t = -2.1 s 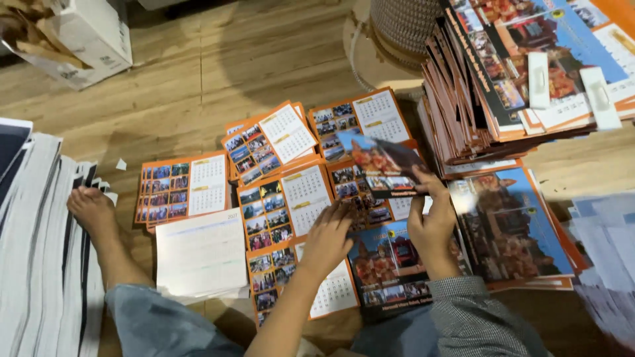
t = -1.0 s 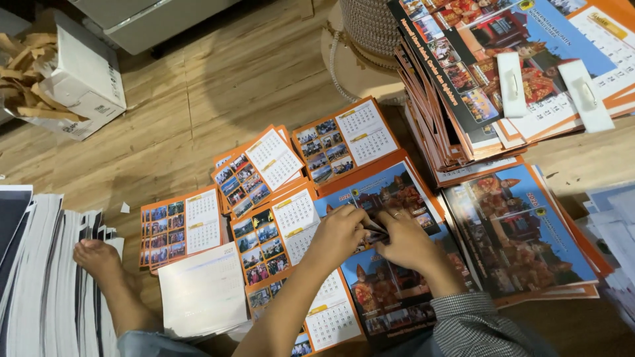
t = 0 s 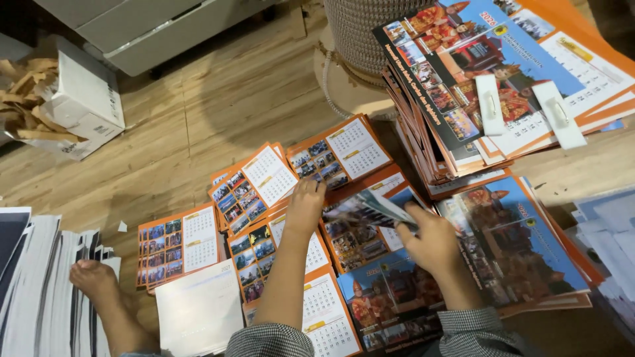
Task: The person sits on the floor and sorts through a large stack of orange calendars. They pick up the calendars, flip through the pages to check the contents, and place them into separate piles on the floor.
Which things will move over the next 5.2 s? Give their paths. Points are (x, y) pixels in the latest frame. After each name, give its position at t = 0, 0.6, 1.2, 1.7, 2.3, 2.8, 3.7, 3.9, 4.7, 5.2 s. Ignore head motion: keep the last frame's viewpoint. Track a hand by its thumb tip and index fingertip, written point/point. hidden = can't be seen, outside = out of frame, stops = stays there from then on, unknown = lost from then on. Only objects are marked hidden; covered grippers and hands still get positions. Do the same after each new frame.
calendar page set with blue temple cover: (369, 210) (338, 237) (299, 329) (312, 299) (365, 245) (376, 246) (325, 228) (311, 280) (305, 278) (319, 241)
orange calendar page: (273, 253) (273, 253) (273, 253) (273, 253) (273, 253) (275, 249) (302, 282) hidden hidden hidden
orange calendar page: (254, 188) (254, 188) (254, 188) (254, 188) (254, 188) (254, 188) (254, 188) (254, 188) (250, 187) (186, 192)
left hand: (319, 192)/(322, 188) (312, 260)/(313, 251) outside (231, 331)/(228, 313) (282, 296)/(270, 280) (274, 282)/(271, 273) (278, 318)/(295, 314) (295, 319)/(300, 323) (246, 226)/(242, 216) (175, 238)/(173, 239)
right hand: (402, 226)/(403, 210) (341, 266)/(337, 256) outside (331, 323)/(330, 315) (378, 254)/(386, 245) (384, 252)/(392, 245) (359, 284)/(335, 259) (303, 318)/(311, 303) (333, 305)/(307, 300) (329, 276)/(328, 264)

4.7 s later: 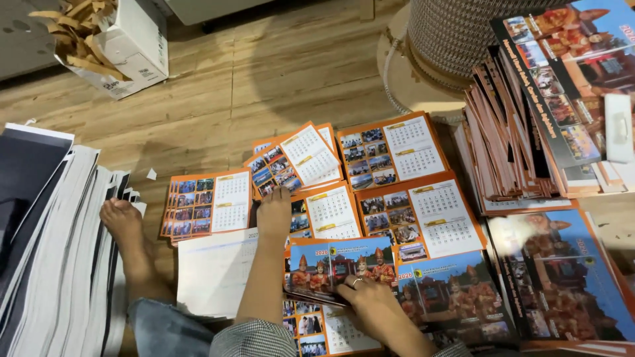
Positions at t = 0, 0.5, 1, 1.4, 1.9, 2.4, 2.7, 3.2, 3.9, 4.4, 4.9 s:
calendar page set with blue temple cover: (339, 268) (367, 234) (326, 276) (329, 279) (330, 279) (320, 279) (329, 287) (319, 315) (324, 300) (341, 286) (303, 316)
orange calendar page: (293, 164) (243, 156) hidden hidden hidden hidden hidden hidden hidden hidden hidden
orange calendar page: (211, 203) (211, 203) (211, 203) (211, 203) (210, 210) (284, 316) (305, 329) hidden hidden hidden hidden
white year-overview calendar page: (220, 272) (220, 272) (220, 272) (220, 272) (220, 272) (220, 272) (220, 272) (220, 272) (220, 272) (246, 302) (298, 331)
left hand: (283, 202)/(282, 191) (228, 200)/(225, 200) (305, 323)/(304, 326) (238, 233)/(233, 230) (231, 226)/(235, 224) outside/(326, 339) (260, 343)/(240, 336) (254, 338)/(262, 330) (253, 320)/(258, 286) (282, 350)/(275, 329) (232, 332)/(244, 326)
right hand: (364, 301)/(339, 290) (372, 271)/(371, 259) (331, 326)/(323, 295) (344, 316)/(323, 296) (346, 319)/(325, 295) (349, 313)/(331, 295) (348, 317)/(323, 305) (321, 353)/(308, 330) (338, 332)/(338, 317) (352, 316)/(352, 293) outside/(315, 343)

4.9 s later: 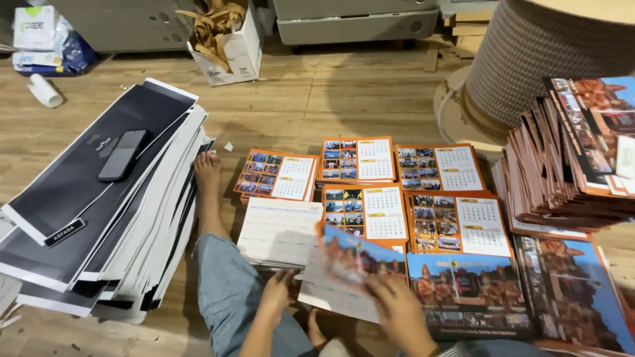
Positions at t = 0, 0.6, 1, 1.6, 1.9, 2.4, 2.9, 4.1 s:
calendar page set with blue temple cover: (361, 260) (366, 287) (370, 287) (367, 280) (526, 263) (582, 295) (575, 290) (573, 294)
left hand: (292, 269)/(297, 271) (323, 288)/(323, 282) (330, 283)/(325, 264) (330, 284)/(325, 291) (333, 286)/(331, 268) (345, 295)/(341, 275) stops
right hand: (377, 305)/(369, 280) (408, 279)/(426, 256) (412, 288)/(423, 270) (411, 288)/(420, 276) (557, 301)/(572, 302) (592, 353)/(596, 339) (529, 316)/(579, 301) (468, 319)/(463, 307)

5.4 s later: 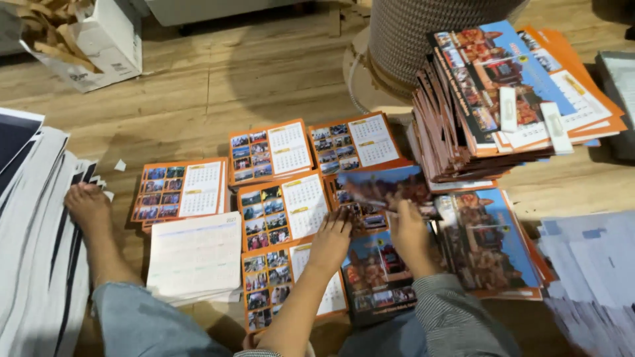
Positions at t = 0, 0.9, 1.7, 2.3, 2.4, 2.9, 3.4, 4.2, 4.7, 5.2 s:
calendar page set with blue temple cover: (385, 188) (384, 194) (386, 185) (406, 150) (407, 151) (358, 207) (293, 278) (276, 286) (362, 211) (380, 197)
left hand: (349, 236)/(353, 220) (355, 230)/(358, 226) (328, 174)/(329, 165) (340, 168)/(342, 167) (343, 170)/(345, 169) (343, 232)/(338, 233) (272, 334)/(270, 307) (236, 298)/(231, 280) (270, 246)/(272, 231) (278, 246)/(273, 229)
right hand: (390, 213)/(396, 207) (383, 225)/(376, 216) (389, 207)/(394, 208) (419, 187)/(419, 182) (424, 191)/(418, 177) (357, 240)/(352, 221) (315, 299)/(290, 288) (312, 299)/(303, 289) (371, 239)/(385, 239) (386, 226)/(400, 243)

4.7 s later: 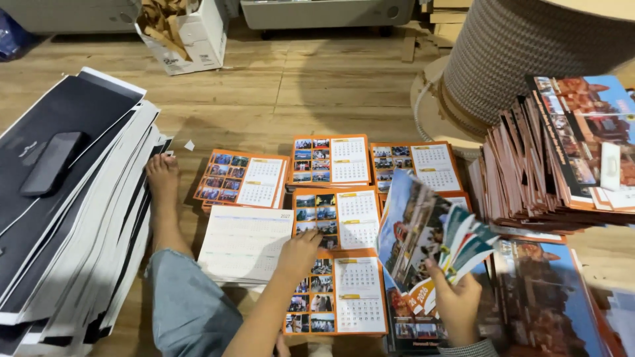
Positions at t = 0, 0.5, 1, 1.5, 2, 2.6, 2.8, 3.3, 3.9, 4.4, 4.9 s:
calendar page set with blue temple cover: (429, 236) (448, 227) (452, 228) (451, 230) (480, 218) (370, 249) (370, 250) (371, 248) (372, 251) (371, 251) (376, 231)
orange calendar page: (337, 218) (337, 218) (337, 218) (340, 216) (357, 234) hidden hidden hidden hidden hidden hidden
orange calendar page: (330, 160) (330, 160) (330, 160) (330, 160) (330, 160) (330, 160) (330, 160) (333, 158) (330, 162) (330, 162) (327, 252)
left hand: (316, 250)/(320, 236) (324, 252)/(322, 234) (310, 244)/(322, 231) (315, 243)/(326, 232) (334, 253)/(339, 249) (335, 200)/(333, 203) (319, 182)/(317, 166) (312, 186)/(320, 182) (314, 188)/(314, 176) (307, 180)/(312, 171) (311, 277)/(311, 281)
right hand: (428, 266)/(442, 269) (448, 257)/(461, 276) (451, 255)/(454, 260) (448, 254)/(459, 272) (461, 255)/(470, 239) (368, 279)/(366, 261) (376, 282)/(366, 262) (386, 276)/(366, 260) (392, 280)/(366, 262) (371, 282)/(367, 262) (396, 270)/(385, 249)

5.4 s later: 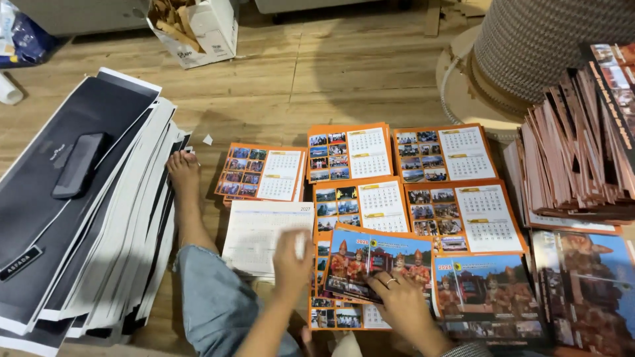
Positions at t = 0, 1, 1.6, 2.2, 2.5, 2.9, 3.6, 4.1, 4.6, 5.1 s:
calendar page set with blue temple cover: (379, 266) (382, 251) (366, 262) (361, 282) (361, 278) (363, 262) (344, 292) (352, 306) (358, 296) (360, 300)
orange calendar page: (260, 174) (281, 175) (333, 294) hidden hidden hidden hidden hidden hidden hidden
white year-overview calendar page: (264, 236) (264, 236) (264, 236) (264, 236) (266, 236) (264, 238) (328, 256) (341, 250) hidden hidden
left hand: (312, 236)/(310, 234) (305, 203)/(302, 201) (288, 292)/(275, 286) (294, 277)/(290, 256) (297, 271)/(291, 255) (284, 276)/(289, 270) (262, 276)/(283, 286) (303, 305)/(302, 295) (304, 304)/(281, 307) (315, 306)/(308, 294)
right hand: (375, 300)/(367, 277) (391, 285)/(385, 270) (388, 303)/(372, 283) (366, 317)/(360, 301) (374, 312)/(375, 309) (387, 302)/(386, 297) (350, 337)/(338, 318) (401, 300)/(436, 264) (421, 301)/(427, 290) (412, 305)/(418, 286)

